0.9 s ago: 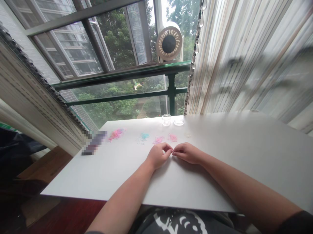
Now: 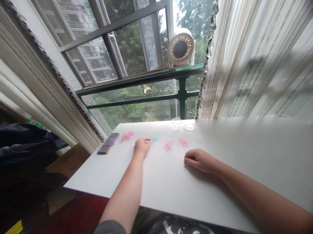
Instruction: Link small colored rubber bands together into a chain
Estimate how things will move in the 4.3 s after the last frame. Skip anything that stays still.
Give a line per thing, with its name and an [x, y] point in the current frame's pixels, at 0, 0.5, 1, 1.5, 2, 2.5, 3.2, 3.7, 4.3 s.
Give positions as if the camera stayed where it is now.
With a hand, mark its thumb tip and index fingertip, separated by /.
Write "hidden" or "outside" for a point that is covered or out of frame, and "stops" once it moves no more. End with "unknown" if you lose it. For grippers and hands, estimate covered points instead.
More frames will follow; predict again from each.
left hand: [149, 142]/[149, 140] [155, 145]/[153, 135] [156, 140]/[159, 137] [155, 139]/[156, 140] [154, 138]/[156, 139] [151, 136]/[153, 135] [133, 142]/[133, 138] [135, 140]/[135, 138] [135, 136]/[134, 135]

